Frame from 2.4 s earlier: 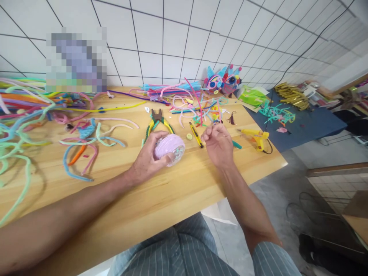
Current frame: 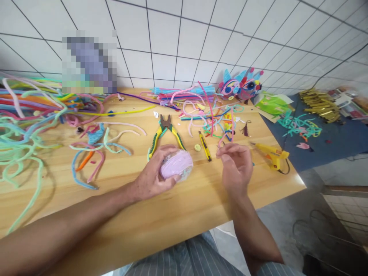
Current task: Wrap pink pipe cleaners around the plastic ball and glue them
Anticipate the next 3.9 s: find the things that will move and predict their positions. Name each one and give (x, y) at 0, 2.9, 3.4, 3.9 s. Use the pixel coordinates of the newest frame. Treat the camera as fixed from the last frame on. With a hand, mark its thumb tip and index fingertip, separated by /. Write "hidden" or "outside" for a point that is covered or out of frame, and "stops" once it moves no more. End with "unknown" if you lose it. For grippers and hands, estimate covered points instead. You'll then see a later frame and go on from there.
ball wrapped in pale pink pipe cleaners: (177, 166) (183, 167) stops
left hand: (177, 175)/(178, 151) (186, 183)/(185, 153) (188, 183)/(188, 154) (188, 183)/(188, 154)

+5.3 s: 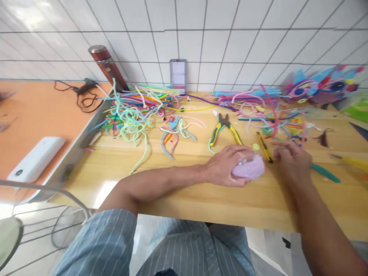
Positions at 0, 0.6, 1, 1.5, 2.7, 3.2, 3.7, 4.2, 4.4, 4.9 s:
ball wrapped in pale pink pipe cleaners: (249, 167) (248, 161) (250, 165) (252, 167) (243, 160) (246, 161) (246, 164) (246, 164) (246, 165) (252, 175)
pale pink pipe cleaner: (248, 113) (248, 113) (248, 113) (248, 113) (248, 113) (248, 113) (248, 113) (292, 91) (300, 94) (268, 130)
left hand: (247, 182)/(256, 157) (247, 174)/(254, 150) (250, 179)/(254, 152) (250, 181)/(255, 154) (245, 169)/(243, 146) (243, 172)/(247, 148) (243, 174)/(252, 151) (243, 174)/(251, 151) (243, 175)/(252, 153) (251, 186)/(261, 161)
right hand: (279, 151)/(272, 146) (278, 152)/(274, 147) (276, 148)/(272, 147) (272, 146)/(271, 148) (280, 148)/(273, 146) (284, 145)/(276, 143) (256, 116)/(253, 116) (296, 83)/(298, 94) (306, 89)/(305, 99) (274, 129)/(270, 135)

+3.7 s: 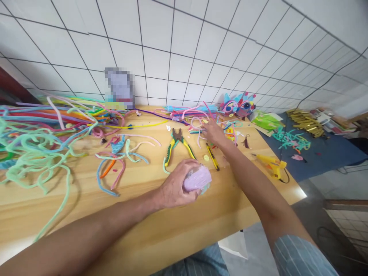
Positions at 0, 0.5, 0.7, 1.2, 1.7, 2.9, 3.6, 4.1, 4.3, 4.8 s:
ball wrapped in pale pink pipe cleaners: (197, 180) (197, 180) (198, 181) (203, 191) (200, 190) (201, 195) (202, 193) (198, 183) (196, 178) (201, 188)
pale pink pipe cleaner: (197, 124) (222, 110) (226, 113) (210, 144) (212, 150) (224, 154) (227, 151) (208, 155) (208, 156) (210, 159)
left hand: (196, 191)/(200, 167) (196, 190)/(200, 167) (196, 191)/(200, 168) (203, 204)/(208, 175) (203, 198)/(205, 170) (201, 204)/(206, 175) (201, 202)/(207, 174) (199, 189)/(200, 165) (198, 185)/(198, 162) (201, 199)/(206, 170)
right hand: (203, 129)/(201, 128) (223, 105)/(225, 113) (228, 112)/(230, 118) (212, 147)/(212, 150) (217, 135)/(218, 136) (255, 106)/(255, 119) (268, 92)/(262, 103) (312, 65)/(301, 80) (252, 120)/(248, 128) (214, 160)/(211, 163)

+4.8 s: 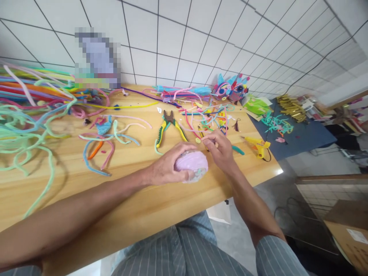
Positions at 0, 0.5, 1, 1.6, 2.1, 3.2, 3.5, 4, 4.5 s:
ball wrapped in pale pink pipe cleaners: (192, 166) (196, 176) (196, 172) (199, 182) (198, 180) (190, 158) (188, 156) (187, 159) (189, 155)
pale pink pipe cleaner: (201, 140) (205, 148) (210, 141) (211, 148) (210, 146) (215, 130) (205, 126) (207, 136) (207, 138)
left hand: (192, 174)/(197, 149) (195, 189)/(206, 157) (193, 183)/(205, 152) (195, 195)/(211, 163) (192, 192)/(207, 163) (192, 166)/(188, 143) (191, 164)/(185, 143) (186, 167)/(185, 145) (188, 164)/(184, 142)
right hand: (205, 139)/(202, 143) (203, 149)/(200, 149) (213, 145)/(217, 145) (207, 153)/(210, 160) (205, 156)/(206, 156) (208, 146)/(210, 147) (208, 151)/(208, 151) (241, 141)/(240, 145) (252, 143)/(254, 146)

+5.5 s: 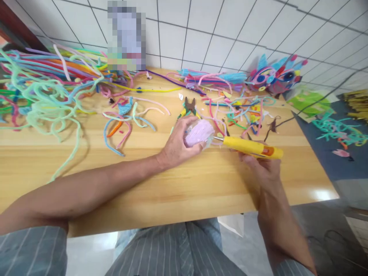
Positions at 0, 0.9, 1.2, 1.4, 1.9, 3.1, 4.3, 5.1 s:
yellow hot glue gun: (252, 149) (241, 152) stops
right hand: (240, 155)/(241, 150) (233, 158)/(233, 153) (232, 158)/(231, 153) (233, 159)/(232, 153) (233, 157)/(231, 153) (234, 158)/(233, 152) (231, 159)/(230, 154) (234, 159)/(233, 156)

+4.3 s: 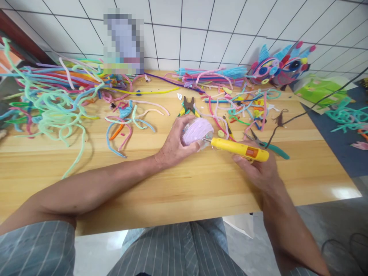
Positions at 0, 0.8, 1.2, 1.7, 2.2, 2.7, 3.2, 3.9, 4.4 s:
right hand: (232, 156)/(230, 151) (234, 155)/(234, 153) (233, 156)/(233, 154) (234, 156)/(232, 154) (235, 156)/(234, 153) (235, 155)/(235, 157) (234, 156)/(234, 155) stops

